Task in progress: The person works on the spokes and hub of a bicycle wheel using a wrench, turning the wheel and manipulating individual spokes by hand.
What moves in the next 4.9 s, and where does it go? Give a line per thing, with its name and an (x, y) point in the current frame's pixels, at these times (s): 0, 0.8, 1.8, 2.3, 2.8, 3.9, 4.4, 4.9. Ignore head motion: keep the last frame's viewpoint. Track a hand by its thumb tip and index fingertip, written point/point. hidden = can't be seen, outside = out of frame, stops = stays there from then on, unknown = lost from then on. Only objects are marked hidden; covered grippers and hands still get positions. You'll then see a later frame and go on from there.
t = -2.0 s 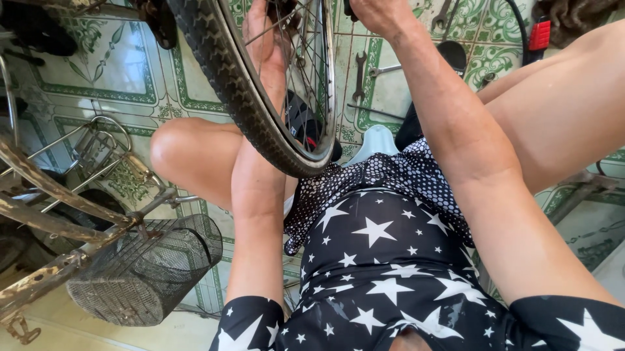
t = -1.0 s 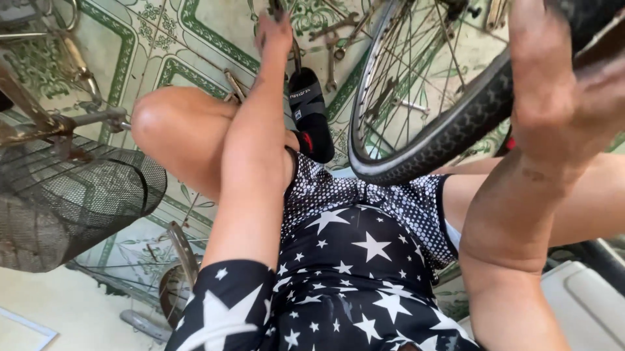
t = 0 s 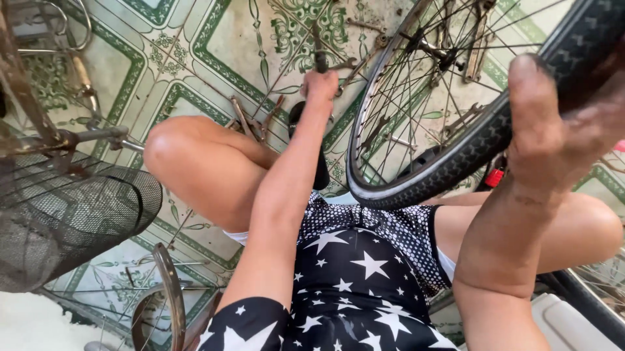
bicycle wheel: (449, 57) (451, 60) (451, 62) (454, 95) (378, 78) (373, 42) (370, 29) (372, 30)
gripping tool with black and yellow handles: (319, 54) (366, 83) (386, 73) (387, 87) hidden (357, 81) (354, 73) (358, 73)
short dark open-end wrench: (420, 141) (420, 141) (420, 141) (420, 141) (420, 141) (411, 128) (408, 137) (402, 134)
left hand: (335, 85)/(329, 84) (368, 118)/(367, 120) (384, 108)/(379, 85) (394, 115)/(378, 72) (359, 99)/(359, 83) (358, 91)/(357, 78) (355, 82)/(355, 59) (358, 92)/(360, 65)
right hand: (519, 88)/(572, 46) (537, 90)/(613, 40) (533, 96)/(584, 62) (527, 109)/(536, 84) unknown

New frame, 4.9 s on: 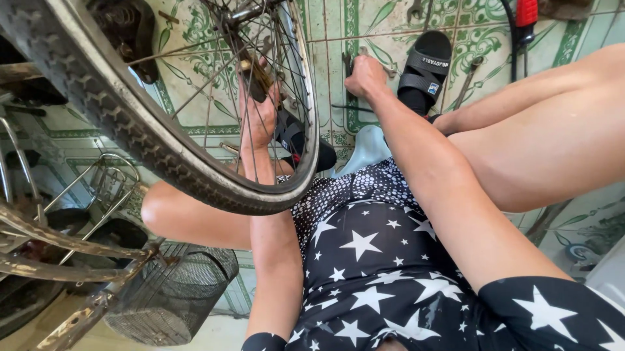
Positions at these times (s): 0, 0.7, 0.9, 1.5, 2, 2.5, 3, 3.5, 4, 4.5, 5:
bicycle wheel: (225, 29) (206, 51) (202, 59) (208, 65) (211, 47) (203, 33) (193, 13) (204, 39) (223, 21) (220, 14) (221, 13)
gripping tool with black and yellow handles: (250, 70) (246, 68) (247, 72) (249, 62) (240, 45) (236, 40) (234, 27) (233, 51) (247, 60) (245, 62) (244, 67)
short dark open-end wrench: (349, 76) (348, 68) (347, 69) (348, 67) (351, 62) (358, 74) stops
silver combination wrench: hidden hidden hidden hidden hidden hidden hidden (339, 76) (357, 9) outside outside
left hand: (263, 85)/(248, 62) (264, 87)/(253, 64) (256, 84)/(259, 64) (267, 74)/(254, 50) (266, 53)/(256, 40) (266, 51)/(252, 34) (268, 42)/(252, 24) (264, 61)/(253, 47) (268, 78)/(254, 61) (257, 79)/(253, 59) (274, 83)/(260, 60)
right hand: (355, 79)/(357, 71) (353, 72)/(359, 61) (353, 73)/(357, 63) (352, 74)/(359, 66) (341, 71)/(350, 62) (286, 98)/(274, 81) (330, 88)/(326, 79) (355, 83)/(361, 71) (366, 40)/(365, 22) (319, 3)/outside outside

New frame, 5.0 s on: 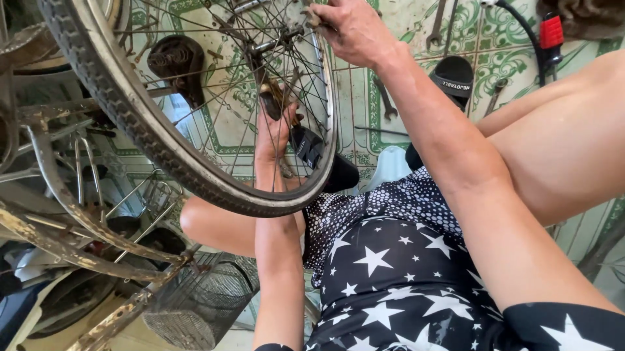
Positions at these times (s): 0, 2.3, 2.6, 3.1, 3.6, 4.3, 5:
bicycle wheel: (249, 49) (332, 45) outside (280, 72) (251, 61) (238, 38) (231, 41)
gripping tool with black and yellow handles: (268, 93) hidden (272, 39) (253, 73) (259, 68) (254, 78) (252, 85)
silver combination wrench: (314, 20) hidden hidden (338, 81) (364, 85) (380, 91) (380, 91)
worn steel open-end wrench: hidden hidden hidden hidden (349, 91) (312, 21) (301, 17)
left hand: (293, 105)/(281, 86) (307, 57)/(283, 36) (294, 64)/(261, 34) (267, 89)/(249, 65) (284, 82)/(266, 65) (275, 97)/(266, 80) (280, 99)/(263, 77)
right hand: (318, 31)/(313, 15) (338, 125)/(317, 114) (344, 128)/(339, 116) (333, 90)/(336, 84) (342, 80)/(342, 68) (315, 32)/(306, 16) (301, 25)/(300, 16)

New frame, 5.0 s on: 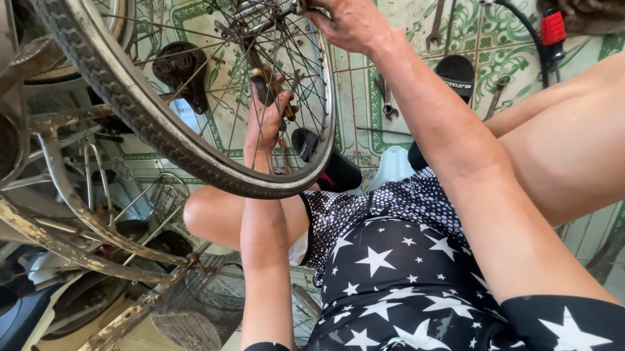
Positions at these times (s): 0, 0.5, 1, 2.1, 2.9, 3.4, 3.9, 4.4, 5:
bicycle wheel: (239, 34) (239, 34) (240, 35) (239, 62) (240, 43) (236, 37) (243, 39) stops
worn steel open-end wrench: (308, 8) (308, 10) (309, 12) (418, 59) hidden hidden hidden hidden hidden
long tarnished steel wrench: (363, 7) (363, 7) (363, 7) (363, 7) (363, 7) (363, 7) outside (334, 23) (316, 22)
left hand: (287, 91)/(271, 70) (287, 91)/(271, 71) (289, 90)/(271, 70) (290, 88)/(277, 69) (289, 95)/(271, 73) (289, 92)/(278, 76) (288, 96)/(275, 76) (289, 95)/(282, 86) (289, 94)/(280, 80)

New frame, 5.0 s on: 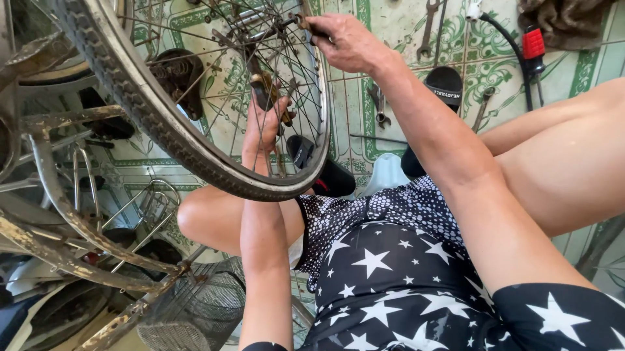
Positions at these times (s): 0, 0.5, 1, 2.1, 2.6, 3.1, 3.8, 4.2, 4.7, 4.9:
bicycle wheel: (244, 41) (249, 29) (241, 89) (233, 39) (229, 62) (245, 67) (237, 36) (236, 36) (239, 32) (242, 32)
gripping tool with black and yellow handles: (260, 83) (259, 76) (266, 81) (246, 75) (245, 73) (264, 82) (258, 81) (255, 82) (256, 79) (259, 80)
long tarnished steel wrench: (312, 29) (354, 29) (401, 67) (390, 51) stops
long silver combination wrench: (482, 109) (482, 109) (482, 109) (482, 109) (456, 106) (394, 38) (379, 71) (316, 42) (318, 50) (320, 50)
left hand: (286, 97)/(277, 84) (286, 93)/(272, 73) (281, 80)/(275, 73) (270, 91)/(255, 71) (271, 88)/(255, 66) (285, 93)/(272, 75) (283, 95)/(275, 86) (280, 95)/(269, 79) (284, 93)/(272, 77) (286, 94)/(274, 77)
right hand: (314, 37)/(306, 26) (345, 26)/(344, 10) (414, 60)/(422, 50) (427, 45)/(435, 43) (459, 59)/(481, 45) (444, 9)/(449, 6) (395, 83)/(401, 73) (329, 62)/(321, 43) (322, 70)/(316, 51) (322, 71)/(317, 52)

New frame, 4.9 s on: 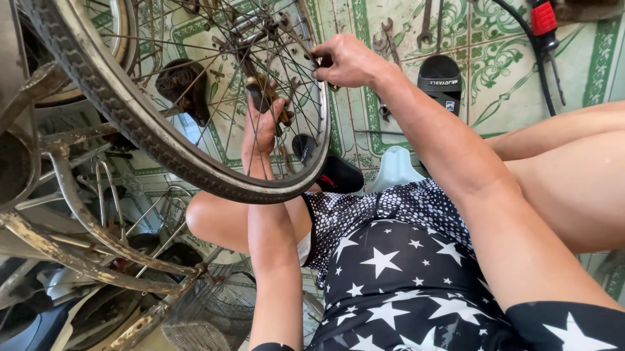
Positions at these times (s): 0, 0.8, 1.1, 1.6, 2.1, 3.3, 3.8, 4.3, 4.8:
bicycle wheel: (234, 39) (236, 43) (239, 45) (246, 46) (257, 45) (240, 54) stops
gripping tool with black and yellow handles: (255, 86) (256, 87) (260, 89) (268, 88) (271, 88) (263, 96) stops
long silver combination wrench: (308, 53) (307, 49) (312, 42) (290, 53) (268, 89) (309, 27) (306, 36) (306, 40) (292, 70)
right hand: (318, 73)/(312, 54) (319, 71)/(315, 47) (326, 61)/(317, 45) (325, 67)/(317, 53) (312, 96)/(313, 77) (315, 42)/(306, 28) (309, 58)/(302, 40) (308, 64)/(306, 46) (287, 77)/(292, 77)

